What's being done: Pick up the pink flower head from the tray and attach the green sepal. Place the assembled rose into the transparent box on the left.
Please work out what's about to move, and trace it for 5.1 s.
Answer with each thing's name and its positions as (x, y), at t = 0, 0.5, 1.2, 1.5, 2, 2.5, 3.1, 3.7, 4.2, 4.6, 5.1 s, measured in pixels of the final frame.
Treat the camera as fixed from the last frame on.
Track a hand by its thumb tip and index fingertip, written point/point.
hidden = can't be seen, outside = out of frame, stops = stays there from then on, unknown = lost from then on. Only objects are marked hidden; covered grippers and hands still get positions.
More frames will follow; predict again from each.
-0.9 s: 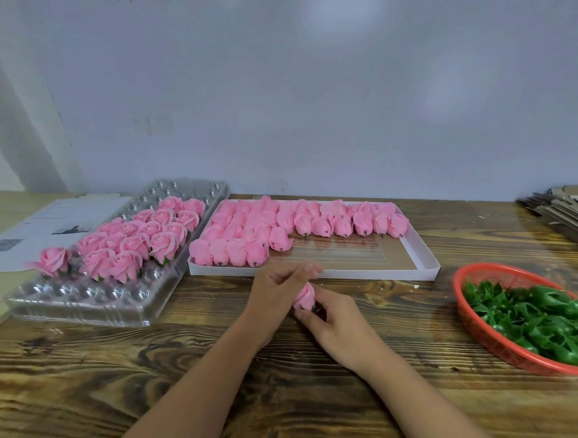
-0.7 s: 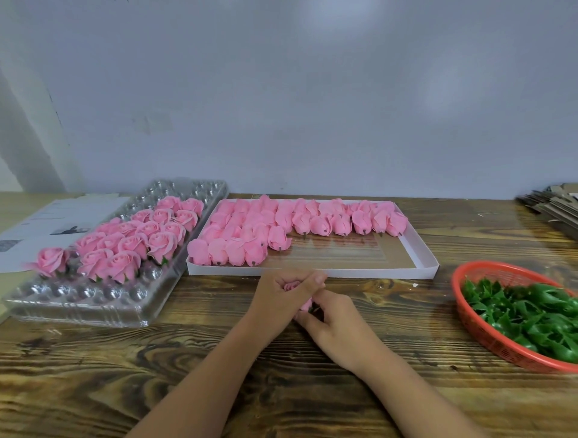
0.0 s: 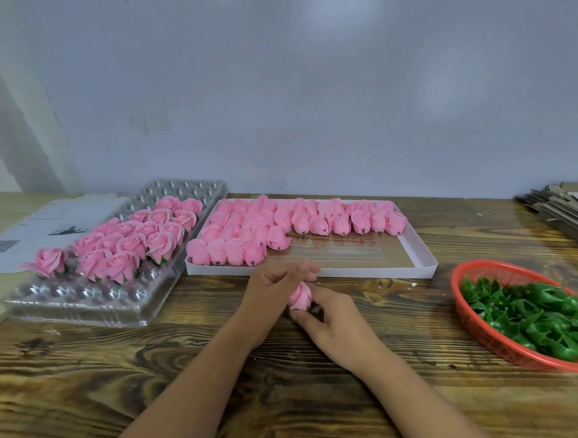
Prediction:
pink rose head: (300, 296) (303, 286) (298, 293) (303, 284) (306, 281) (237, 252) (138, 259) (145, 259) (145, 264) stops
left hand: (305, 260)/(318, 274) (322, 272)/(327, 260) (316, 278)/(329, 273) (326, 288)/(328, 267) (317, 291)/(317, 269) (253, 265)/(249, 247) (147, 275)/(142, 255) (153, 272)/(147, 256) (145, 267)/(151, 249) (142, 278)/(146, 262) (143, 272)/(149, 259)
right hand: (290, 312)/(292, 312) (297, 297)/(290, 284) (294, 307)/(288, 296) (302, 299)/(291, 281) (303, 299)/(297, 283) (300, 297)/(319, 255) (319, 288)/(326, 255) stops

